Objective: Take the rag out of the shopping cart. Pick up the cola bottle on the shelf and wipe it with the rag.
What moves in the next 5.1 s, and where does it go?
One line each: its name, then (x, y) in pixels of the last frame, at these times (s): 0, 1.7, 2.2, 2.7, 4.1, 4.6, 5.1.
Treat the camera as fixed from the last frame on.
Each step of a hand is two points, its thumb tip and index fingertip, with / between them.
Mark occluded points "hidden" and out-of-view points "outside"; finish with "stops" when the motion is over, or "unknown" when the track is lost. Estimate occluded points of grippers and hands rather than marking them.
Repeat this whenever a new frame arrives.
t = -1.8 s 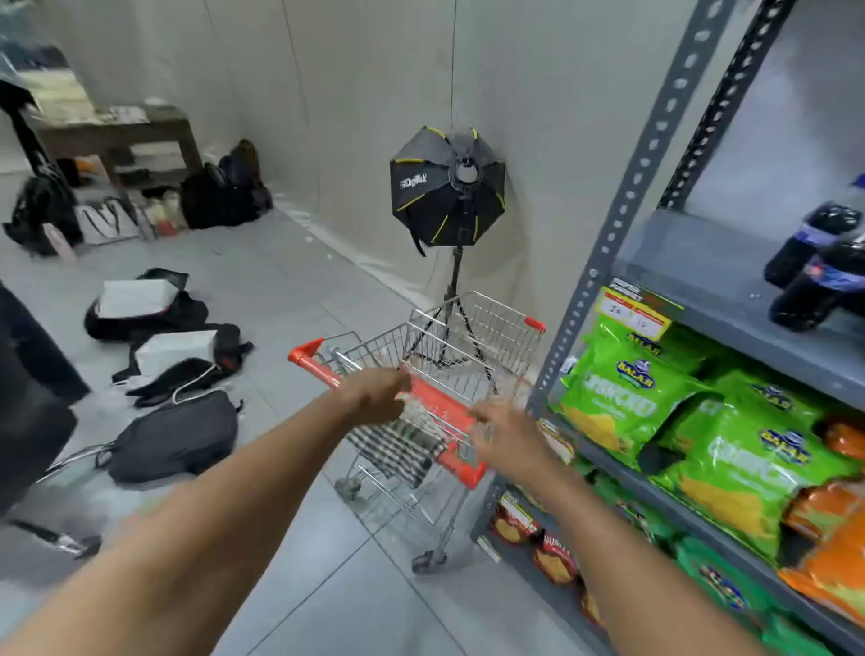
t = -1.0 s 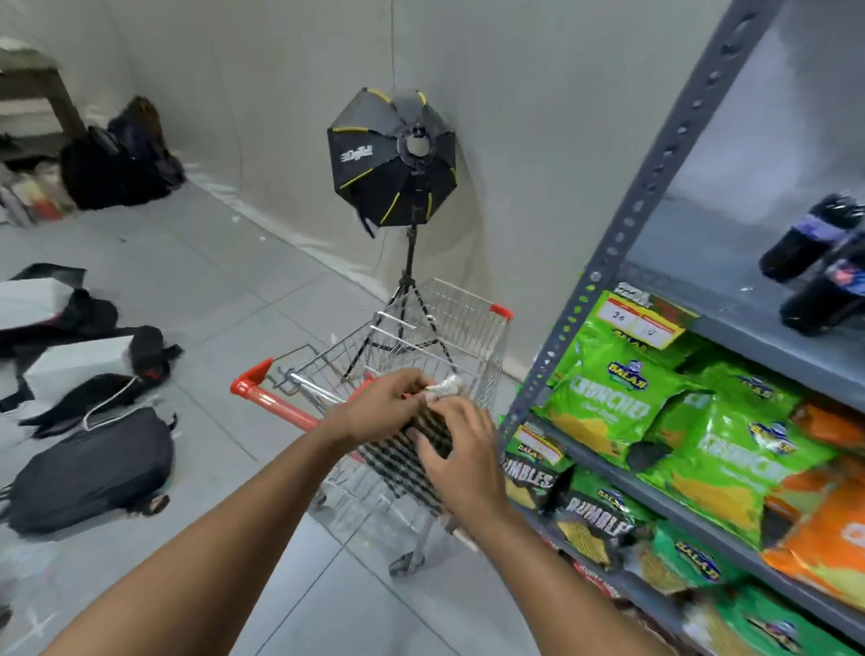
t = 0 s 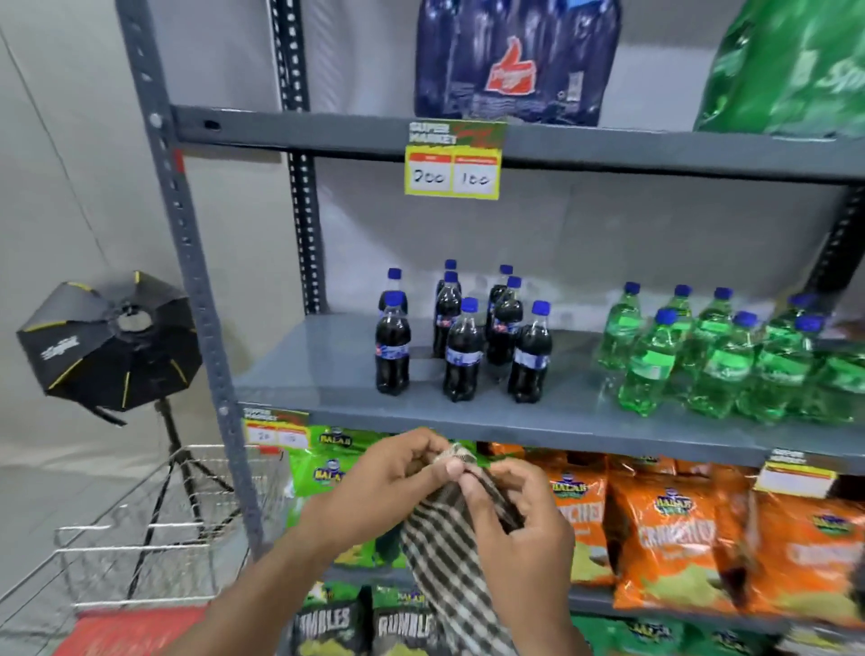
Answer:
checkered rag: (449, 555) hidden hidden (615, 555) hidden (674, 536) (646, 535)
cola bottle with blue cap: (464, 352) hidden hidden (510, 473) (552, 431) (537, 420) (512, 412)

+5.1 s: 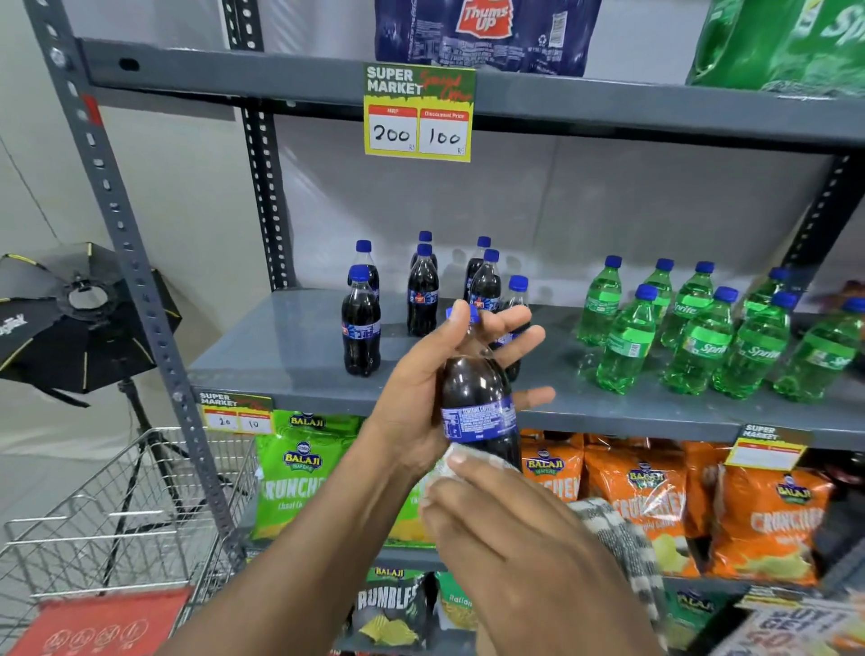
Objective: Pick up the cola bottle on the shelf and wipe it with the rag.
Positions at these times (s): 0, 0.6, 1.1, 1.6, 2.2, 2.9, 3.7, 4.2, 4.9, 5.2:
checkered rag: (619, 541) (481, 460) (520, 479) (539, 478) (595, 485) (548, 352) (529, 364) (557, 503) (541, 553) (529, 402)
cola bottle with blue cap: (477, 403) (447, 347) (442, 332) (438, 325) stops
cola bottle with blue cap: (514, 325) (514, 325) (514, 325) (514, 325) (522, 333) (553, 348) (533, 393) (513, 402) (511, 400) (527, 406)
left hand: (474, 307)/(508, 332) (469, 291)/(483, 304) (460, 287)/(471, 288) (522, 274)/(494, 225) (545, 290)/(541, 303) (580, 286)/(622, 299) (564, 301)/(604, 320) (524, 300)/(577, 318) (525, 303)/(555, 320) (549, 322)/(576, 341)
right hand: (454, 503)/(428, 509) (488, 379)/(454, 342) (525, 402)/(507, 369) (544, 408)/(532, 376) (597, 420)/(586, 382) (564, 401)/(523, 364) (552, 418)/(506, 375) (561, 397)/(555, 347) (545, 482)/(542, 427) (546, 466)/(503, 415)

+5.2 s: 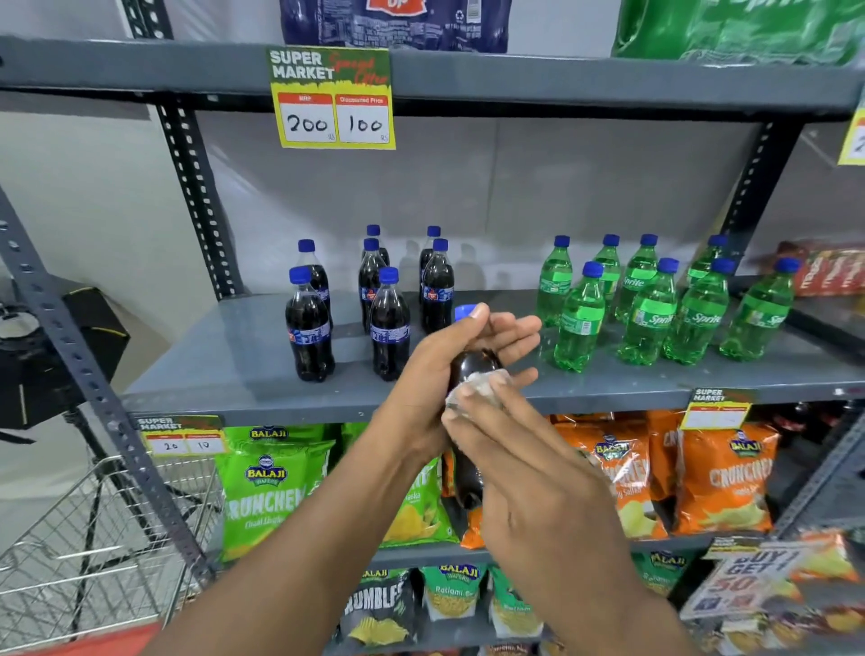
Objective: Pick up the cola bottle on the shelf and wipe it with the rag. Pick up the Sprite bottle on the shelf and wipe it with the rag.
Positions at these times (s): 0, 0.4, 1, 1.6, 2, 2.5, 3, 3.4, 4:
checkered rag: (473, 395) (501, 559) (497, 542) (499, 504) (470, 457) (529, 507) (550, 507) (621, 461) (709, 476)
cola bottle with blue cap: (472, 399) (467, 385) (484, 386) (482, 398) (469, 373) (477, 333) (460, 326) stops
left hand: (489, 311)/(518, 327) (461, 285)/(486, 301) (465, 303)/(493, 307) (501, 313)/(527, 330) (495, 290)/(520, 306) (502, 275)/(500, 291) (485, 276)/(474, 273) (559, 290)/(547, 256) (617, 267)/(598, 277)
right hand: (494, 458)/(448, 411) (515, 469)/(500, 432) (533, 461)/(542, 430) (505, 433)/(505, 391) (480, 468)/(439, 449) (535, 477)/(511, 435) (549, 466)/(536, 428) (613, 385)/(600, 350) (712, 393)/(701, 357)

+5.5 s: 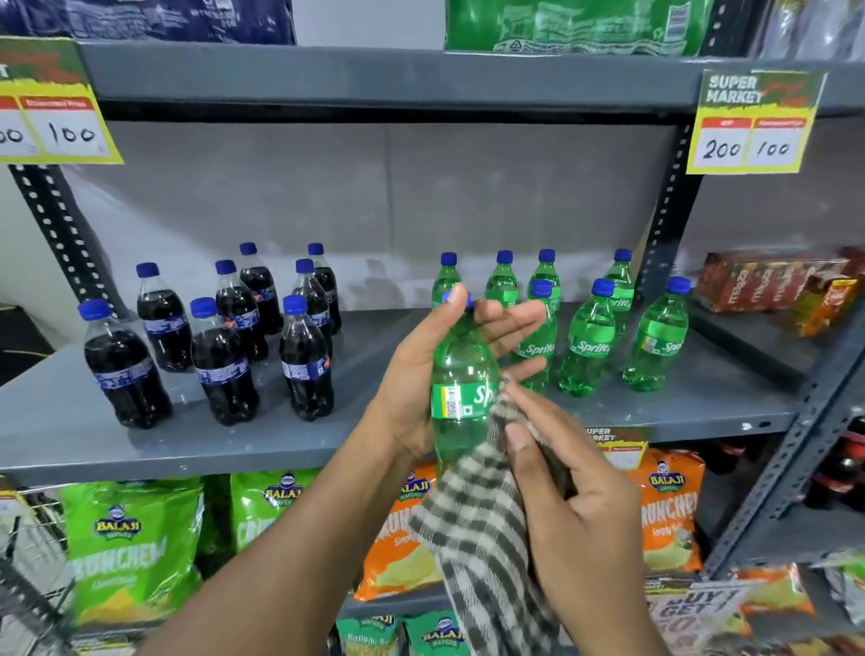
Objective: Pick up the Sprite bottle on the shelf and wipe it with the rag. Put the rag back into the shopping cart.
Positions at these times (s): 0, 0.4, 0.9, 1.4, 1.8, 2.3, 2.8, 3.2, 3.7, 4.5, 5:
checkered rag: (484, 534) (475, 524) (449, 535) (442, 504) (445, 490) (431, 531) (451, 532) (476, 530) (493, 503) outside outside
green Sprite bottle: (464, 392) (466, 349) (452, 359) (422, 339) (420, 345) (420, 357) (437, 351) (444, 350) (444, 351) (444, 351) hidden
left hand: (471, 293)/(507, 321) (483, 299)/(506, 327) (458, 281)/(478, 317) (400, 240)/(422, 273) (373, 251)/(397, 274) (380, 262)/(411, 279) (452, 277)/(462, 296) (462, 289)/(458, 307) (470, 298)/(447, 281) outside/(105, 614) outside
right hand: (509, 432)/(504, 383) (471, 439)/(420, 404) (438, 440)/(409, 427) (472, 425)/(461, 393) (502, 403)/(511, 366) (491, 434)/(496, 397) (463, 452)/(458, 413) (482, 449)/(477, 408) (499, 423)/(494, 383) outside/(137, 632) outside

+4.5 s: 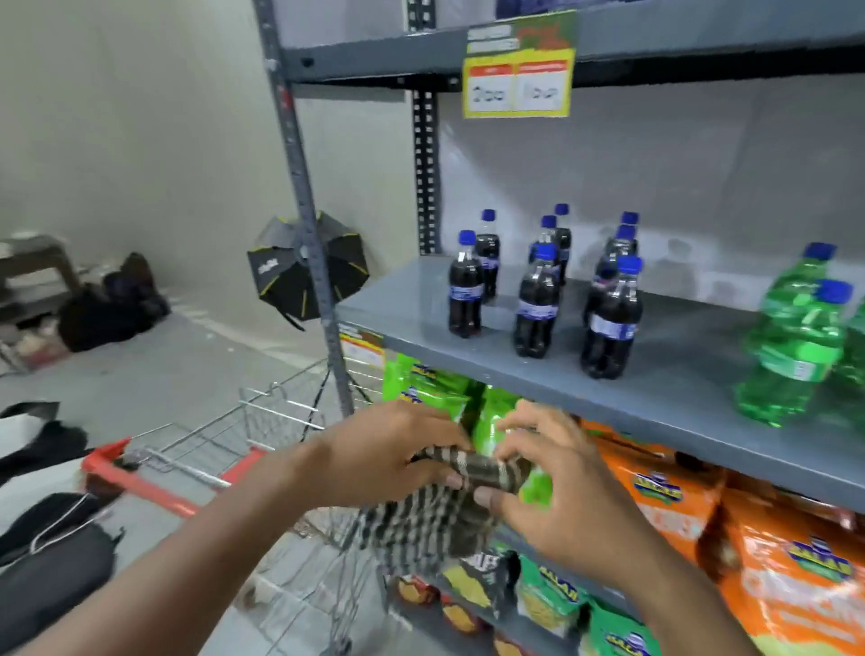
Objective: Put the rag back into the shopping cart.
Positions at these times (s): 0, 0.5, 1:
checkered rag: (432, 511) (164, 493) (174, 501)
left hand: (464, 471)/(471, 448) (159, 463)/(175, 453) (140, 516)/(166, 488)
right hand: (478, 493)/(497, 471) (208, 478)/(190, 465) (200, 521)/(180, 497)

